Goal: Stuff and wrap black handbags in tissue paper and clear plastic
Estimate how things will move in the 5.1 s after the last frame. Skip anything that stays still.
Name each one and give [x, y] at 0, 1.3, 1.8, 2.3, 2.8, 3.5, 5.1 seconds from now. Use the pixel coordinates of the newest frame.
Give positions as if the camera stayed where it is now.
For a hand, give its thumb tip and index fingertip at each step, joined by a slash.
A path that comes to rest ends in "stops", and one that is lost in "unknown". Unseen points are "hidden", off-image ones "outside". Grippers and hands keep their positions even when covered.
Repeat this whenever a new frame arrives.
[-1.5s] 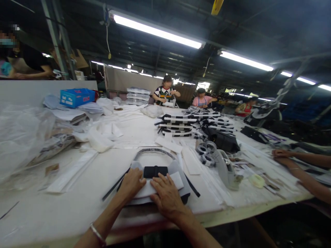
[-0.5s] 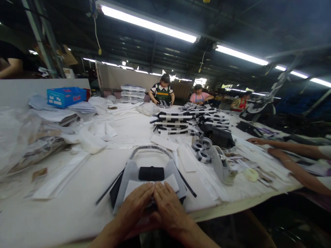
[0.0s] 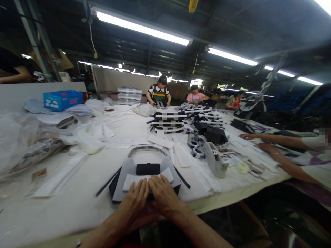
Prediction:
black handbag with tissue lining: [147, 177] [146, 175] [147, 175] [150, 173] [147, 171] [146, 172] [136, 153]
folded white foam pad: [148, 180] [147, 177] [147, 177] [148, 177] [147, 177] [147, 176] [126, 149]
thin translucent tissue strip: hidden hidden hidden hidden [198, 167] [199, 166] [165, 178]
left hand: [142, 196]/[150, 185] [137, 185]/[147, 176] [140, 186]/[148, 177] [137, 190]/[151, 176] [133, 190]/[149, 177] [136, 188]/[149, 174] [125, 172]/[123, 164]
right hand: [149, 201]/[147, 180] [150, 183]/[148, 178] [151, 182]/[149, 178] [152, 187]/[150, 177] [201, 169]/[201, 171] [204, 166]/[204, 168] [158, 157]/[159, 158]

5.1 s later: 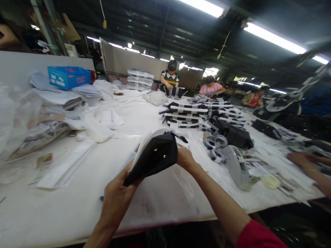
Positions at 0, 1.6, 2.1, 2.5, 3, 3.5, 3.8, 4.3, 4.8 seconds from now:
black handbag with tissue lining: [154, 155] [161, 177] stops
folded white foam pad: [142, 147] [164, 183] stops
thin translucent tissue strip: [181, 183] hidden [180, 221] [178, 218] [177, 218] [174, 218] [174, 218] [175, 214] [174, 209]
left hand: [140, 176]/[136, 164] [157, 192]/[166, 181] [157, 193]/[166, 182] [156, 193]/[167, 182] [157, 194]/[167, 182] [172, 209]/[176, 186] [168, 198]/[174, 190] [175, 199]/[174, 191] [176, 200]/[176, 188]

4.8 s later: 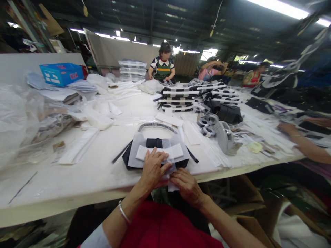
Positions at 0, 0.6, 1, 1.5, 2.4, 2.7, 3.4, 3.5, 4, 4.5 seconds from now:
long white foam strip: hidden hidden [201, 140] [201, 140] [194, 132] [198, 124] [181, 197] [183, 193] [160, 165] [156, 170]
left hand: [168, 164]/[169, 156] [169, 165]/[169, 156] [167, 163]/[169, 156] [159, 163]/[168, 154] [156, 164]/[168, 154] [157, 163]/[168, 154] [164, 157]/[168, 153] [164, 157]/[168, 153] [164, 157]/[169, 153] [163, 163]/[169, 154]
right hand: [176, 181]/[169, 180] [171, 194]/[168, 194] [176, 167]/[171, 163] [175, 162]/[171, 160] [182, 132]/[184, 127] [202, 127]/[201, 125] [207, 200]/[201, 196] [205, 197]/[200, 192] [176, 166]/[174, 167] [179, 161]/[178, 154]

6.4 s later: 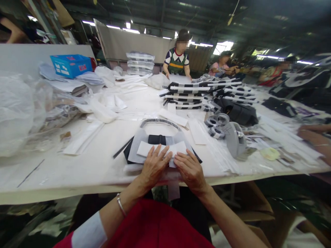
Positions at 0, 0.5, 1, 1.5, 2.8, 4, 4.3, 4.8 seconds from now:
thin translucent tissue strip: [173, 185] [173, 185] [173, 185] [172, 185] [172, 179] [172, 181] [171, 172] [173, 159]
right hand: [178, 164]/[172, 162] [168, 139]/[165, 131] [173, 141]/[171, 134] [184, 190]/[171, 185] [179, 175]/[173, 175] [180, 185]/[172, 189] [179, 175]/[172, 178] [174, 154]/[176, 158]

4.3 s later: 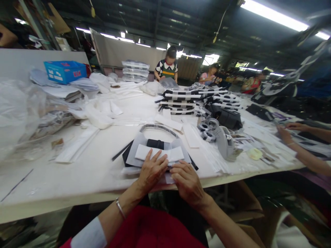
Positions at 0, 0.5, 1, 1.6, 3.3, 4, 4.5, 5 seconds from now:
thin translucent tissue strip: [169, 174] [170, 163] [170, 162] [168, 162] [172, 159] [170, 159] [169, 160] [166, 161]
right hand: [176, 176]/[170, 180] [170, 158]/[173, 161] [169, 158]/[171, 159] [167, 157]/[169, 155] [245, 149]/[246, 149] [227, 150]/[228, 153] [173, 158]/[173, 158] [169, 161]/[170, 155]

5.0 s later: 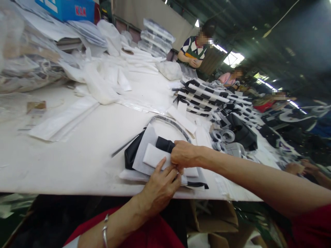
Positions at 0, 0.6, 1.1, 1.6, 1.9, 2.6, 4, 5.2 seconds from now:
black handbag with tissue lining: [162, 154] [162, 154] [162, 154] [166, 154] [170, 147] [169, 147] [170, 143] [176, 145]
folded white foam pad: [168, 161] [168, 161] [168, 161] [169, 160] [171, 151] [174, 152] [176, 151] [184, 150]
thin translucent tissue strip: [181, 175] [184, 173] [184, 166] [183, 160] [185, 150] [186, 153] [186, 153] [192, 149]
long white foam strip: [155, 180] [155, 180] [155, 180] [160, 170] [165, 164] hidden hidden hidden
left hand: [177, 183]/[185, 176] [177, 180]/[182, 177] [176, 182]/[180, 176] [161, 154]/[161, 150] [151, 168]/[163, 152] [147, 163]/[156, 147] [142, 154]/[159, 151] [152, 152]/[170, 149]
right hand: [179, 171]/[184, 166] [194, 147]/[190, 137] [172, 183]/[179, 162] [180, 172]/[177, 159] [183, 165]/[181, 151] [161, 165]/[160, 147] [160, 160]/[161, 148] [166, 151]/[166, 147]

